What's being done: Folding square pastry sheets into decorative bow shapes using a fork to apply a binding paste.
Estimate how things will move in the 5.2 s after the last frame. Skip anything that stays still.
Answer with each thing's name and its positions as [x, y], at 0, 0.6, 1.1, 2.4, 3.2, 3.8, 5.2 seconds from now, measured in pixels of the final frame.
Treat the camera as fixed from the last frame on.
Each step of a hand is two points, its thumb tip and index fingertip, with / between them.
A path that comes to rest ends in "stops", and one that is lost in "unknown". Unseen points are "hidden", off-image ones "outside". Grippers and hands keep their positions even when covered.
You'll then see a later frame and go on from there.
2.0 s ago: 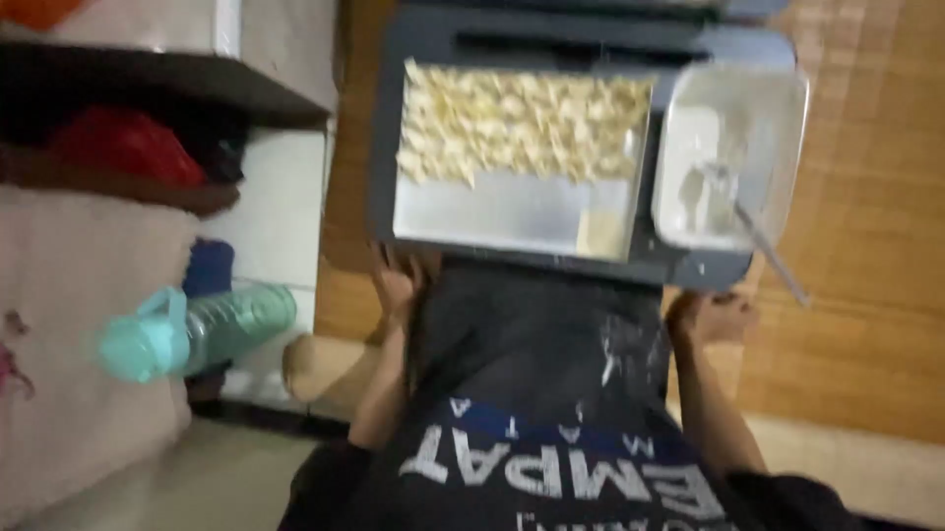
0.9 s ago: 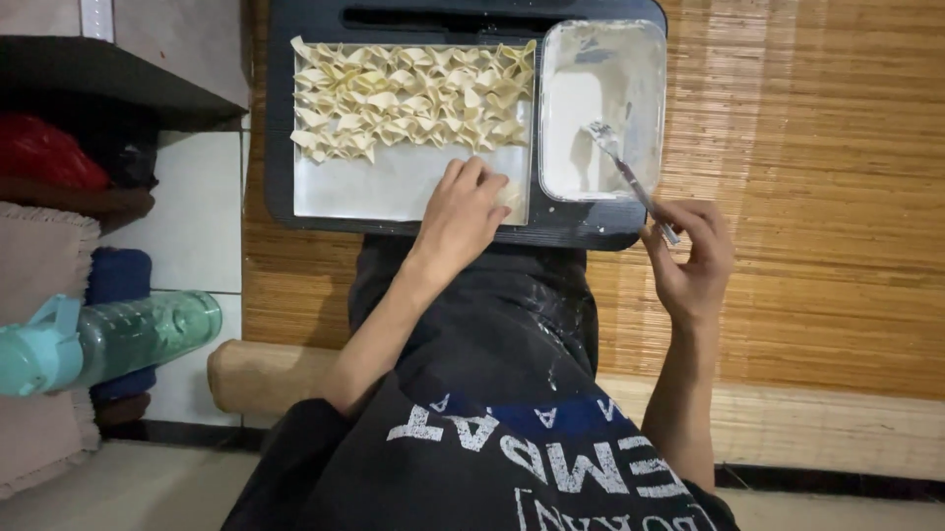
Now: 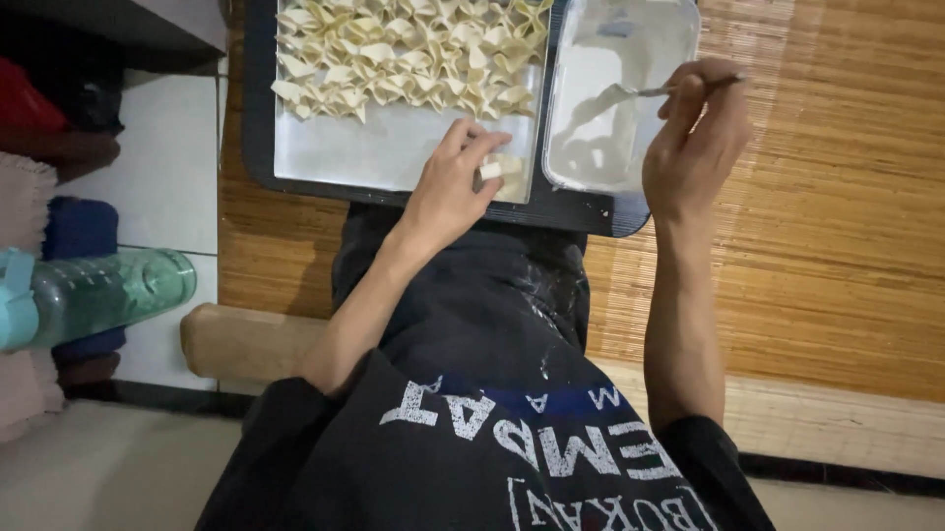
metal fork: [672, 89] [670, 83] [684, 79] [705, 64] [720, 72] [735, 125] [692, 145]
square pastry sheet: [499, 168] [500, 158] [556, 152] [566, 148] [564, 148] [580, 138] [604, 149]
left hand: [493, 183]/[507, 140] [491, 156]/[500, 137] [549, 149]/[554, 127] [555, 149]/[562, 118] [555, 150]/[557, 110] [560, 148]/[562, 89] [571, 138]/[581, 94]
right hand: [694, 74]/[678, 71] [679, 63]/[675, 62] [690, 67]/[685, 52] [711, 51]/[710, 47] [746, 51]/[746, 34] [800, 122]/[802, 114] [752, 135]/[757, 131]

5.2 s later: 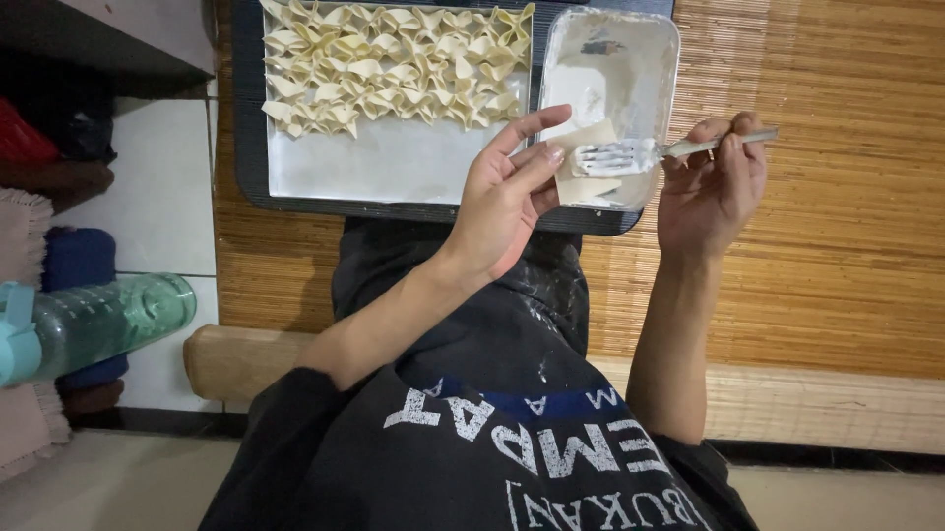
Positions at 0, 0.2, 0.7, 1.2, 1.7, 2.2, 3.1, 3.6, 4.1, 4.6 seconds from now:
metal fork: [676, 149] [677, 149] [713, 157] [655, 196] [630, 165] stops
square pastry sheet: [585, 162] [583, 162] [549, 123] [550, 122] [578, 145] [582, 166] [582, 208] stops
left hand: [554, 149]/[562, 104] [548, 147]/[560, 100] [513, 146]/[526, 79] [528, 164]/[523, 86] [559, 188]/[538, 98] [582, 202]/[542, 121] [586, 222]/[570, 158] [586, 229]/[562, 164] [586, 222]/[554, 144] [582, 218]/[540, 133]
right hand: [736, 136]/[741, 132] [731, 136]/[738, 131] [725, 152]/[732, 150] [675, 210]/[674, 193] [663, 228]/[684, 227] [590, 190]/[604, 182] [585, 219]/[606, 224] [589, 218]/[603, 229] [588, 222]/[601, 231] [601, 223]/[658, 195]

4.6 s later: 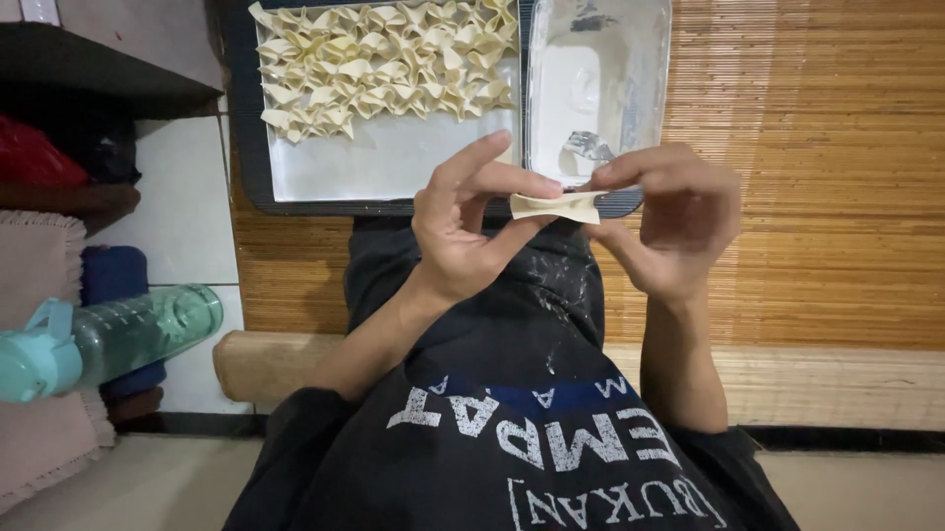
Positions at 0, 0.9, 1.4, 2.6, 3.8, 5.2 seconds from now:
square pastry sheet: [557, 207] [595, 216] [599, 214] [598, 172] [584, 193] [589, 180]
left hand: [561, 212]/[503, 131] [594, 216]/[570, 141] [597, 213]/[575, 142] [580, 215]/[561, 150] [558, 202]/[591, 177] [563, 187]/[575, 162]
right hand: [584, 216]/[639, 183] [604, 220]/[617, 212] [593, 223]/[607, 211] [609, 250]/[623, 176] [609, 185]/[623, 172] [603, 202]/[619, 157]

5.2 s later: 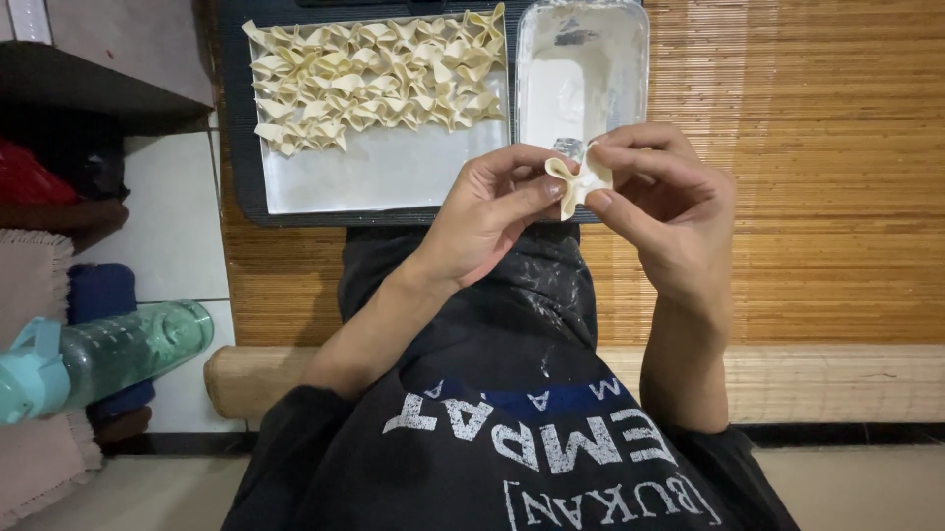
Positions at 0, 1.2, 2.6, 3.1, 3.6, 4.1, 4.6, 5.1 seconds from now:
square pastry sheet: [579, 181] [581, 175] [584, 180] [585, 194] [570, 174] [585, 208] [568, 200] [586, 208]
left hand: [554, 189]/[565, 164] [561, 171]/[567, 148] [579, 191]/[578, 166] [580, 200]/[569, 185] [568, 190]/[561, 166] [575, 210]/[536, 167] [561, 199]/[519, 166] [576, 219]/[541, 166]
right hand: [594, 202]/[607, 158] [600, 183]/[605, 165] [585, 187]/[596, 166] [587, 196]/[594, 182] [559, 196]/[584, 172] [581, 213]/[597, 196] [591, 214]/[622, 169] [580, 203]/[589, 193]

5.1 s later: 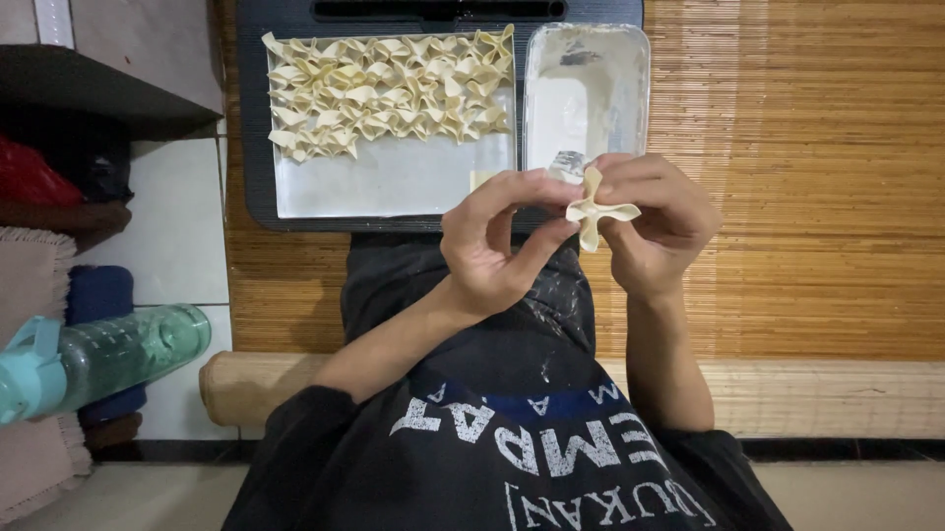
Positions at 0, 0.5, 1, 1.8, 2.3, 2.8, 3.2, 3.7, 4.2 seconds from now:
square pastry sheet: [594, 211] [600, 222] [586, 191] [578, 208] [456, 199] [360, 165] [357, 149] [348, 152] [348, 147]
left hand: [584, 221]/[554, 169] [588, 223]/[555, 176] [565, 197]/[528, 163] [573, 214]/[532, 162] [444, 207]/[401, 177] [325, 201]/[280, 173] [335, 207]/[319, 186] [356, 207]/[348, 180] [363, 207]/[355, 181]
right hand: [586, 206]/[594, 198] [597, 224]/[598, 207] [568, 217]/[607, 196] [572, 215]/[584, 203] [466, 211]/[472, 187] [369, 171]/[370, 161] [369, 155]/[361, 134] [361, 161]/[360, 147] [368, 164]/[356, 138]

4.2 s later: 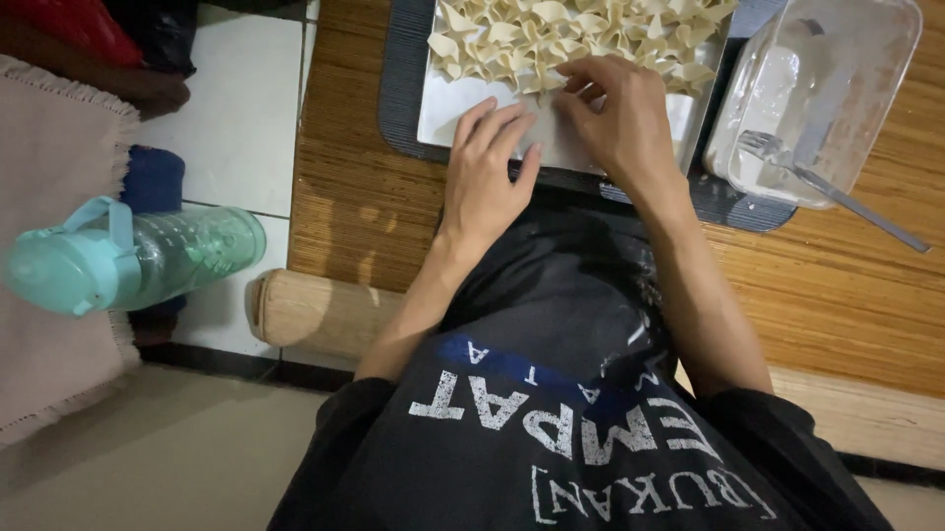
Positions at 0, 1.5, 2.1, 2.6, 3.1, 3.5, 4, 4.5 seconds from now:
metal fork: [831, 190] [831, 190] [831, 190] [861, 199] [867, 150] [911, 117] [936, 115] outside
square pastry sheet: [678, 153] [678, 153] [678, 153] [678, 153] [670, 159] [693, 148] [781, 112] [767, 111]
left hand: [535, 150]/[534, 118] [555, 154]/[554, 121] [649, 168]/[670, 141] [659, 164]/[671, 150] [670, 168]/[694, 135] [687, 156]/[715, 106] [761, 127]/[788, 103] [758, 127]/[784, 95]
right hand: [561, 101]/[560, 68] [594, 99]/[598, 64] [846, 234]/[868, 222] [864, 259]/[901, 217] [846, 155]/[869, 143] [889, 106]/[908, 101] [919, 102]/[941, 93] outside

